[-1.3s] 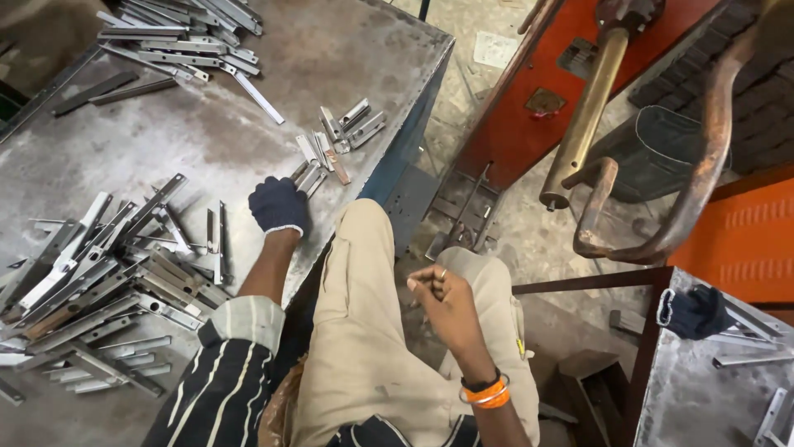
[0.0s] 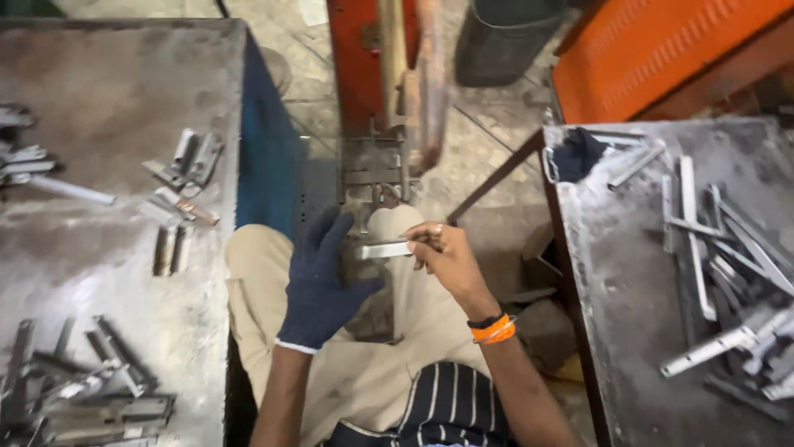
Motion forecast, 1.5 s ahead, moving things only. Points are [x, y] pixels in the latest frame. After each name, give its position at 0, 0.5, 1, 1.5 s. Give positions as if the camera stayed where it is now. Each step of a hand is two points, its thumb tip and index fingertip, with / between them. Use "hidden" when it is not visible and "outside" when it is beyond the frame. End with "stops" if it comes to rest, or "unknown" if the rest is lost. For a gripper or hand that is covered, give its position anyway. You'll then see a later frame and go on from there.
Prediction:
short metal channel piece: [386, 250] [423, 241] [448, 252] [444, 252]
long metal channel bar: [695, 238] [695, 238] [695, 238] [701, 184]
left hand: [368, 263]/[340, 216] [434, 251]/[437, 242] [456, 255]/[458, 246] [450, 253]/[451, 247]
right hand: [409, 245]/[405, 238] [538, 204]/[546, 215] [659, 214]/[693, 194] [670, 216]/[675, 203]

